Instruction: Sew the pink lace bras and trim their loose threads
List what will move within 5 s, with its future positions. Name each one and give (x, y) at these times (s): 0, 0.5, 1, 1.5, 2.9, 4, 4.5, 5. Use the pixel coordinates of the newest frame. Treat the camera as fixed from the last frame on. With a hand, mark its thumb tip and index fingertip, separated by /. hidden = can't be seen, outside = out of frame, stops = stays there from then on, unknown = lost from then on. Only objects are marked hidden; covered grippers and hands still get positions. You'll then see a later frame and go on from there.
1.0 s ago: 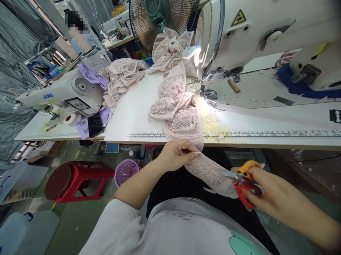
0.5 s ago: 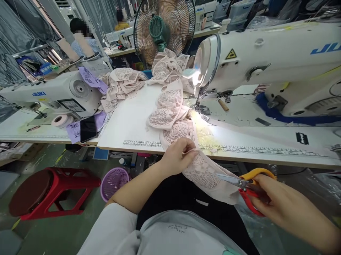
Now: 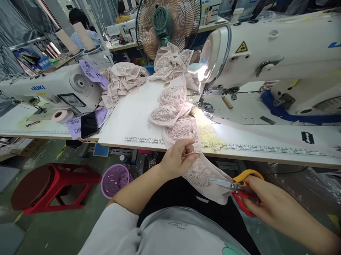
red and yellow handled scissors: (238, 187) (242, 175) (240, 182) (232, 181) (248, 186) (237, 176) (219, 173) (225, 120)
pink lace bra: (205, 176) (211, 191) (214, 192) (210, 186) (210, 189) (210, 180) (195, 180) (173, 103)
left hand: (198, 156)/(198, 145) (213, 179)/(214, 165) (220, 177)/(206, 164) (217, 176)/(207, 175) (217, 176)/(204, 174) (193, 155)/(193, 144) (214, 162)/(195, 162) (155, 114)/(148, 115)
right hand: (245, 189)/(256, 201) (218, 179)/(223, 174) (216, 178)/(226, 178) (217, 178)/(221, 178) (222, 181)/(232, 182) (221, 174)/(225, 174) (207, 177)/(212, 175) (222, 128)/(234, 125)

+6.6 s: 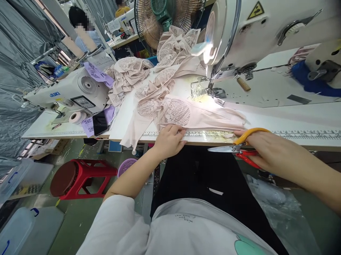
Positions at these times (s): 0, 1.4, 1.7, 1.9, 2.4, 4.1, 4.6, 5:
red and yellow handled scissors: (238, 149) hidden (233, 112) (232, 113) (230, 116) (230, 118) (227, 116) (229, 115)
left hand: (185, 141)/(185, 131) (177, 143)/(178, 131) (177, 140)/(178, 129) (176, 140)/(178, 130) (178, 139)/(179, 129) (176, 148)/(177, 131) (172, 145)/(177, 129) (170, 144)/(177, 128)

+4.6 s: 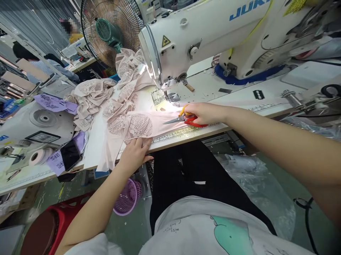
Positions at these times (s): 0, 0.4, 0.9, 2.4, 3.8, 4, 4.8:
red and yellow handled scissors: (184, 118) (185, 117) (175, 148) (167, 154) (190, 175) (199, 152) (188, 168)
pink lace bra: (147, 125) (144, 127) (142, 129) (139, 134) (131, 193) (148, 174) (130, 195)
left hand: (150, 156)/(150, 139) (148, 156)/(150, 139) (153, 159)/(153, 140) (134, 144)/(137, 140) unknown
right hand: (190, 122)/(191, 119) (193, 122)/(193, 119) (178, 140)/(176, 142) (169, 148)/(171, 153) (174, 171)/(175, 177) (180, 166)/(183, 167) (176, 177)/(184, 171)

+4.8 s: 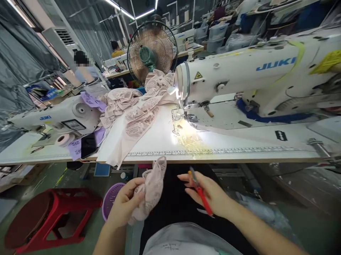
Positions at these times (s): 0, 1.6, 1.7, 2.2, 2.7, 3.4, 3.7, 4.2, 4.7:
red and yellow handled scissors: (197, 187) (201, 175) (209, 176) hidden hidden (178, 221) (196, 219) (198, 189) (194, 187)
pink lace bra: (151, 188) (201, 186) stops
pink lace bra: (135, 129) (173, 162) (178, 162) (196, 192) (180, 185) (177, 182) (187, 212) (180, 206) (189, 209)
left hand: (142, 190)/(144, 182) (190, 212)/(188, 216) (189, 217)/(190, 204) (163, 164)/(165, 165) (163, 186)/(180, 189) (181, 222)/(182, 210) (178, 216)/(173, 222) (169, 198)/(170, 200) (193, 200)/(186, 199)
right hand: (185, 192)/(193, 190) (185, 183)/(191, 183) (191, 186)/(195, 187) unknown

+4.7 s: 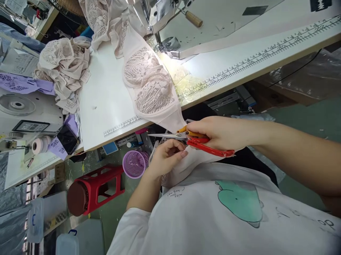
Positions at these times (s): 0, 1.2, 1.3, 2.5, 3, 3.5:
red and yellow handled scissors: (186, 138) (213, 151) (215, 152) (199, 142) hidden hidden
pink lace bra: (184, 164) (177, 164) (176, 164) (181, 163) (181, 158) (173, 155)
left hand: (187, 152)/(182, 152) (177, 144)/(178, 150) (175, 143)/(176, 150) (190, 153)/(188, 148) (168, 153)/(169, 154) (180, 156)/(178, 158)

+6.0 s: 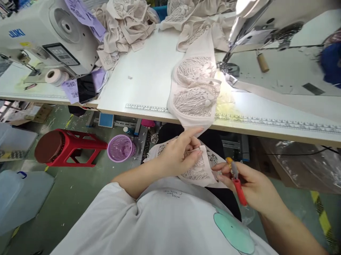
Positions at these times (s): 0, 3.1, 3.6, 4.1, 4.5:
red and yellow handled scissors: (235, 177) hidden (236, 169) (227, 171) (220, 173)
pink lace bra: (197, 170) (167, 157) (169, 151) (186, 171) (184, 172)
left hand: (201, 152)/(204, 128) (152, 128)/(143, 132) (145, 124)/(135, 127) (206, 155)/(194, 158) (205, 154)/(198, 158)

